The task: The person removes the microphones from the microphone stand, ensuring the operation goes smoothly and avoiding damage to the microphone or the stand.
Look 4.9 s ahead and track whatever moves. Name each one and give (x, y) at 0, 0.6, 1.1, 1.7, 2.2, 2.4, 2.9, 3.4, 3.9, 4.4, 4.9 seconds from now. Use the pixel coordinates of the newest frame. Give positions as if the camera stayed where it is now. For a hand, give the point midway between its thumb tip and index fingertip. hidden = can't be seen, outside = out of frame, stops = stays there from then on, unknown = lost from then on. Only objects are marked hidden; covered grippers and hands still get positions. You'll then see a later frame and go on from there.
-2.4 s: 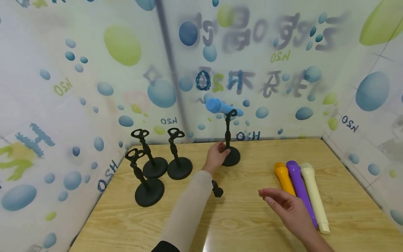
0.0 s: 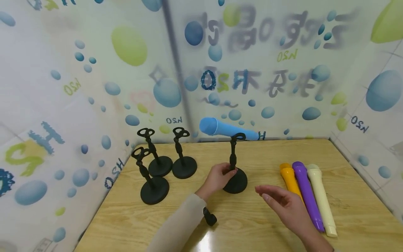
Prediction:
blue toy microphone: (228, 130) (226, 143) (225, 153) (226, 160) (228, 163) (229, 164) (229, 164) (229, 165) (228, 164) stops
black microphone stand: (233, 160) (231, 173) (231, 184) (232, 190) (234, 194) (234, 195) stops
left hand: (234, 170) (233, 183) (232, 194) (234, 200) (235, 204) (236, 205) (236, 206) (237, 206) stops
right hand: (257, 190) (254, 189) (257, 186) (262, 178) (258, 171) (254, 168) (240, 164) (226, 163) (216, 164) (214, 164) (212, 164)

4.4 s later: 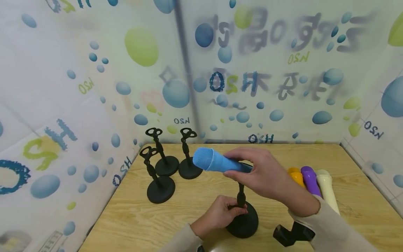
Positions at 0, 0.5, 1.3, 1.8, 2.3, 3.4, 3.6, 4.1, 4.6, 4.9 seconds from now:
blue toy microphone: (234, 166) (233, 166) (223, 163) (216, 162) (213, 161) (204, 158) (203, 157) (198, 157) (190, 154) (188, 152)
right hand: (221, 165) (220, 165) (210, 162) (205, 162) (202, 162) (192, 158) (191, 158) (186, 158) (180, 156) (178, 154)

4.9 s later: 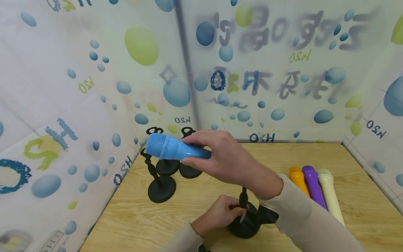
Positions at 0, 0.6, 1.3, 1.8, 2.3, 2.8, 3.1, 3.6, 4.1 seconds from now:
blue toy microphone: (190, 151) (207, 149) (239, 150) (261, 156) (276, 166) (286, 173) (293, 176) (307, 183) (322, 190)
right hand: (179, 154) (195, 150) (226, 147) (244, 149) (258, 153) (269, 160) (276, 161) (294, 164) (312, 167)

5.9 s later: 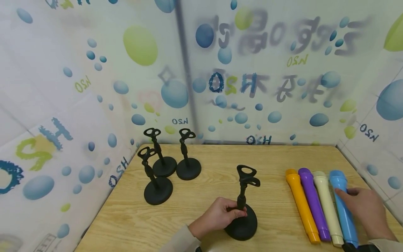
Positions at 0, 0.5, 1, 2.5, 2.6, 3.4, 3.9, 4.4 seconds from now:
right hand: (342, 194) (342, 197) (339, 198) (349, 197) (349, 194) (312, 180) (295, 180) (276, 182)

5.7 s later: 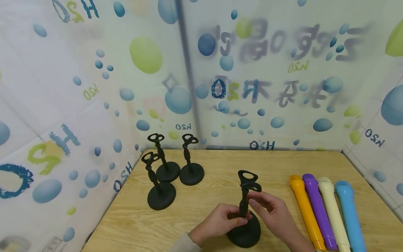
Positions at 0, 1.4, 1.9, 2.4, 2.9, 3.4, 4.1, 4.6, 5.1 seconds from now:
black microphone stand: (244, 208) (244, 208) (244, 208) (244, 207) (244, 207) (244, 209) (243, 210) (240, 209) (225, 202)
left hand: (246, 219) (248, 219) (247, 219) (248, 219) (248, 219) (248, 219) (247, 220) (242, 219) (227, 213)
right hand: (244, 197) (236, 203) (238, 201) (237, 202) (237, 201) (240, 202) (238, 202) (238, 203) (231, 201)

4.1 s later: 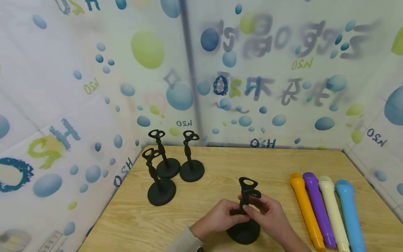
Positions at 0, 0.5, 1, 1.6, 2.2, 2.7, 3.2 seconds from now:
black microphone stand: (244, 207) (241, 206) (225, 200) (206, 190) (194, 183) (189, 178) hidden
left hand: (247, 217) (243, 217) (227, 210) (209, 199) (196, 190) (191, 186) unknown
right hand: (238, 200) (238, 201) (232, 199) (218, 200) (210, 202) (206, 203) unknown

